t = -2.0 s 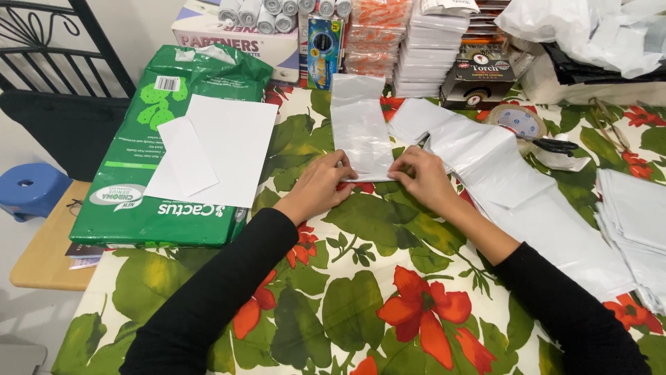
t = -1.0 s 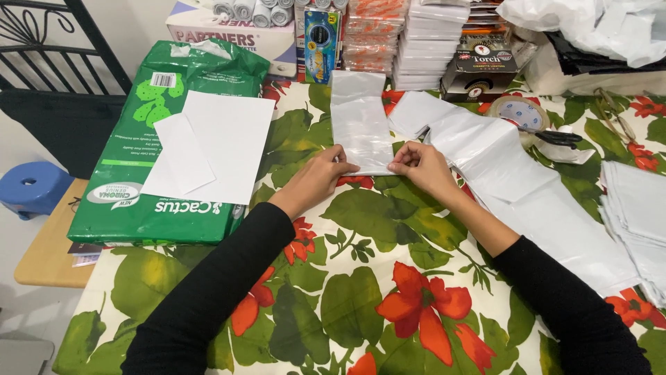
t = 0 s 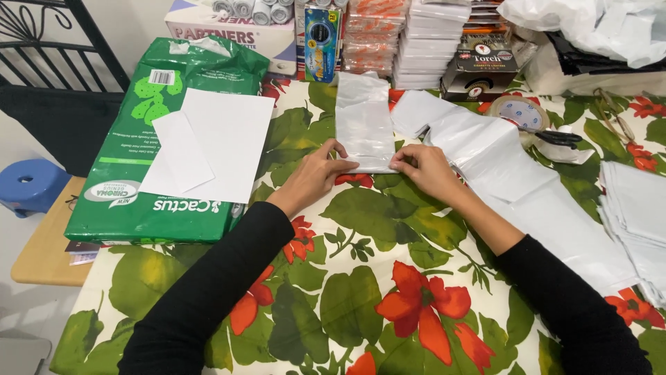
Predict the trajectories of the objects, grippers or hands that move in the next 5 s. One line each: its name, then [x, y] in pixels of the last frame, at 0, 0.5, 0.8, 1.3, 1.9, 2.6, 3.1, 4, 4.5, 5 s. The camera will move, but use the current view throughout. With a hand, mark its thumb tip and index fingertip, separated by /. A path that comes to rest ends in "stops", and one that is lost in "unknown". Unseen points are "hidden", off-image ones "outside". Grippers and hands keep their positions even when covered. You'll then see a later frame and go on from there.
left hand: [343, 169]/[355, 167] [348, 181]/[352, 173] [345, 175]/[352, 172] [342, 169]/[355, 168] [350, 180]/[350, 176] [345, 170]/[353, 172] [349, 182]/[348, 176] [344, 172]/[349, 167] [343, 173]/[345, 173] [338, 177]/[348, 173]

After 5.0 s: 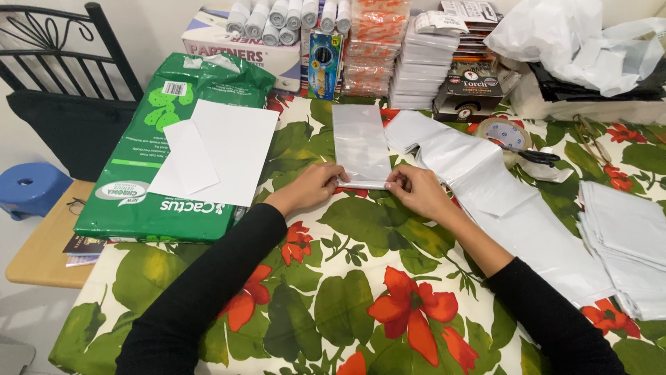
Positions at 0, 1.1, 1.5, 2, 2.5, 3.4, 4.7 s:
folded white plastic bag strip: [361, 148] [363, 150] [363, 151] [361, 152] [375, 194] [361, 226] [371, 235]
left hand: [336, 184]/[345, 181] [346, 188]/[348, 186] [344, 193]/[346, 188] [345, 194]/[345, 186] [364, 188]/[366, 175] [372, 182]/[382, 175] [377, 206]/[386, 197]
right hand: [389, 187]/[390, 183] [399, 182]/[394, 181] [396, 189]/[396, 180] [376, 194]/[373, 187] [379, 200]/[383, 188] [384, 286]/[355, 169] [409, 278]/[372, 159]

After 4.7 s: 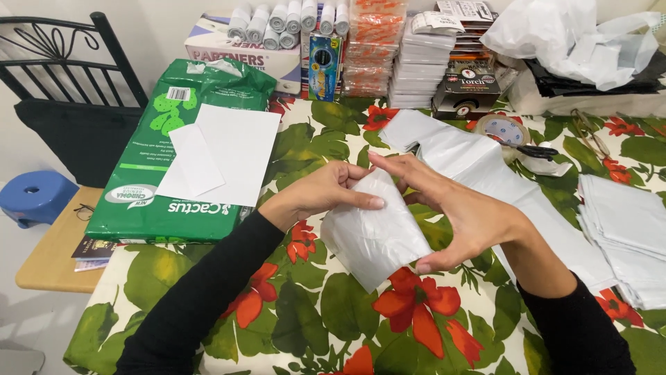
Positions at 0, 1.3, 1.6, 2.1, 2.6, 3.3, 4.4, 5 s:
folded white plastic bag strip: [375, 231] [392, 241] [403, 246] [408, 253] [412, 235] [416, 207] [389, 228] [390, 230]
left hand: [380, 203]/[388, 195] [402, 214]/[396, 181] [406, 231]/[387, 213] [403, 253]/[385, 228] [386, 232]/[382, 232] [405, 214]/[394, 226] [385, 228]/[367, 203] [380, 241]/[367, 228]
right hand: [412, 270]/[373, 157] [393, 217]/[394, 214] [417, 246]/[419, 223] [427, 254]/[430, 249] [426, 244]/[424, 220] [455, 186]/[470, 160] [415, 224]/[415, 222] [410, 226]/[418, 221]

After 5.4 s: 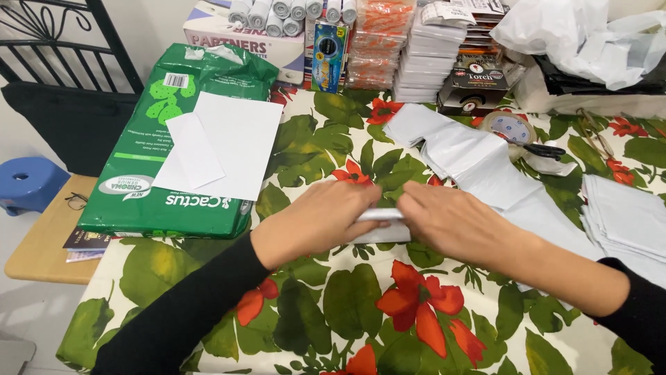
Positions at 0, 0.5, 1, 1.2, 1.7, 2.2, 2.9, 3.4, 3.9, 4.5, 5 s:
folded white plastic bag strip: [383, 222] [411, 209] [408, 201] [399, 196] [384, 205] [390, 205] [405, 226] [395, 212] [395, 173] [392, 191] [387, 213]
left hand: [379, 225]/[365, 216] [392, 218]/[365, 206] [392, 222]/[364, 216] [388, 215]/[368, 206] [383, 234]/[361, 224] [379, 221]/[358, 206] [404, 243]/[378, 212] [392, 244]/[371, 229] [394, 188]/[373, 206] [386, 190]/[365, 205] [388, 225]/[369, 216]
right hand: [413, 214]/[407, 212] [439, 220]/[429, 189] [453, 227]/[433, 195] [413, 223]/[413, 174] [411, 210]/[414, 202] [412, 217]/[408, 219] [411, 243]/[411, 243] [424, 223]/[415, 212] [420, 170]/[431, 142] [413, 183]/[426, 128] [392, 218]/[399, 202]

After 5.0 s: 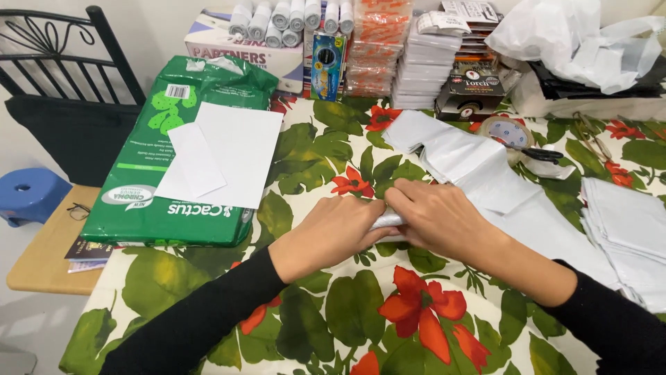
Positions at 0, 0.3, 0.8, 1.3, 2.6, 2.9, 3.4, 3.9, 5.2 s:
folded white plastic bag strip: [388, 220] [388, 218] [399, 224] [403, 220] [396, 222] [402, 225] [398, 226] [395, 218] [392, 218]
left hand: [389, 232]/[371, 223] [394, 236]/[371, 222] [384, 219]/[373, 220] [375, 204]/[374, 208] [394, 243]/[374, 229] [396, 233]/[375, 208] [397, 239]/[369, 217] [399, 239]/[374, 233] [381, 232]/[358, 229]
right hand: [393, 225]/[400, 208] [405, 206]/[413, 211] [417, 228]/[407, 209] [405, 234]/[403, 234] [418, 214]/[420, 217] [410, 240]/[421, 242] [406, 241]/[410, 240] [410, 231]/[413, 218] [408, 228]/[400, 219]

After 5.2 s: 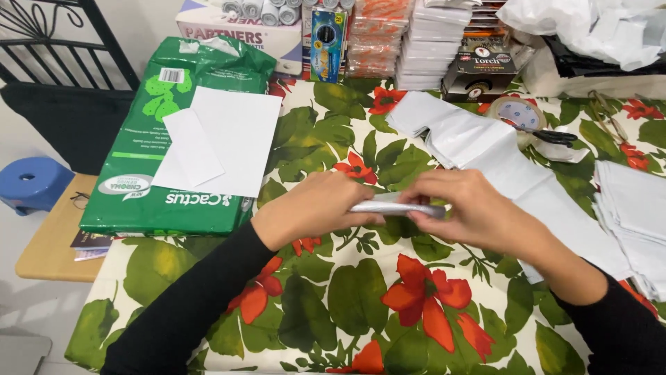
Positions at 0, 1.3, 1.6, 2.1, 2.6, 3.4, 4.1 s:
folded white plastic bag strip: [393, 206] [371, 160] [375, 159] [374, 161] [378, 161] [384, 169] [395, 181]
left hand: [381, 221]/[357, 217] [346, 175]/[347, 176] [352, 191]/[351, 179] [349, 194]/[350, 186] [360, 203]/[353, 177] [362, 177]/[359, 175] [374, 181]/[374, 177]
right hand: [410, 216]/[401, 206] [388, 187]/[383, 183] [389, 190]/[384, 185] [393, 190]/[387, 185] [394, 192]/[389, 186] [412, 171]/[414, 143] [427, 182]/[431, 153]

